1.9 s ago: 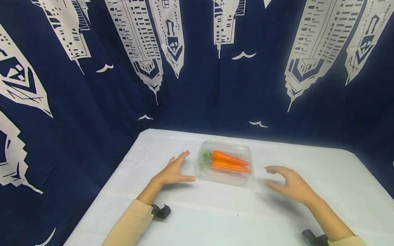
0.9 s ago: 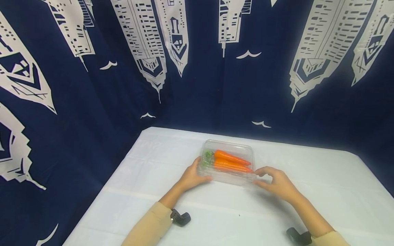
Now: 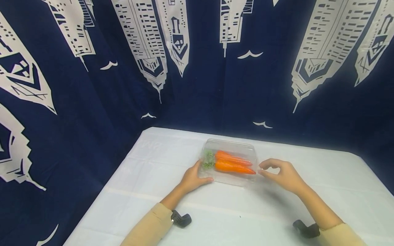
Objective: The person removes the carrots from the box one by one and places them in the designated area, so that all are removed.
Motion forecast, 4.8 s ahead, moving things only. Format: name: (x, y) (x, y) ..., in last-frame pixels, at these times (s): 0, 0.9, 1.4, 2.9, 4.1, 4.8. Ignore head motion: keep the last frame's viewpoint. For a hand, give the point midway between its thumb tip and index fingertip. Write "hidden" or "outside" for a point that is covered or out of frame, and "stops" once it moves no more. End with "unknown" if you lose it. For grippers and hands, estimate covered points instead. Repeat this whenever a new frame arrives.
clear plastic clamshell box lid: (230, 151) (234, 133) (233, 126) stops
right hand: (264, 169) (267, 134) (263, 127) (250, 137) (232, 157) (231, 155)

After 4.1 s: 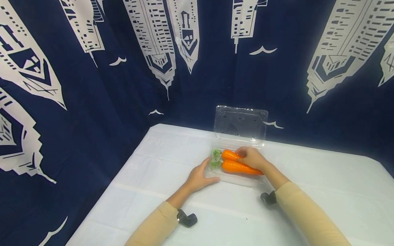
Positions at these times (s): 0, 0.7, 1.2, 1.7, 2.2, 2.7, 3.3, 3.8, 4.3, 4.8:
orange carrot with green top: (237, 156) (237, 155) (240, 150) (249, 150) (266, 152) (277, 157) (284, 168) (284, 173) (281, 175) (279, 178)
right hand: (240, 157) (239, 155) (243, 151) (252, 151) (269, 153) (281, 157) (288, 165) (288, 168) (285, 171) (285, 172)

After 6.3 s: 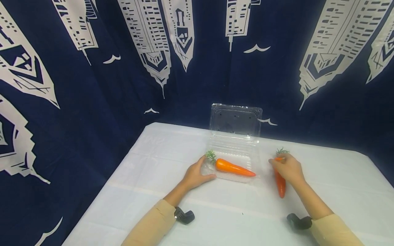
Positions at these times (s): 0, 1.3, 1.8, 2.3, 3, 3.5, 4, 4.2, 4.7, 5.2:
orange carrot with green top: (233, 167) (233, 167) (231, 167) (231, 167) (231, 167) (232, 161) (236, 154) (238, 153) (249, 155) (264, 158)
right hand: (279, 159) (235, 160) (232, 163) (231, 165) (231, 166) (232, 158) (237, 152) (240, 151) (251, 151) (266, 153)

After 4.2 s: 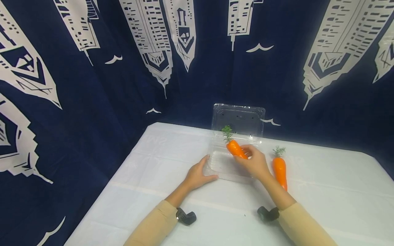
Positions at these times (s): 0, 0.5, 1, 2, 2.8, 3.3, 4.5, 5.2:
orange carrot with green top: (240, 154) (252, 156) (267, 159) (292, 170) (306, 174) (311, 176) (319, 181) (317, 181)
right hand: (242, 152) (253, 152) (269, 154) (294, 162) (310, 167) (317, 169) (325, 174) (323, 175)

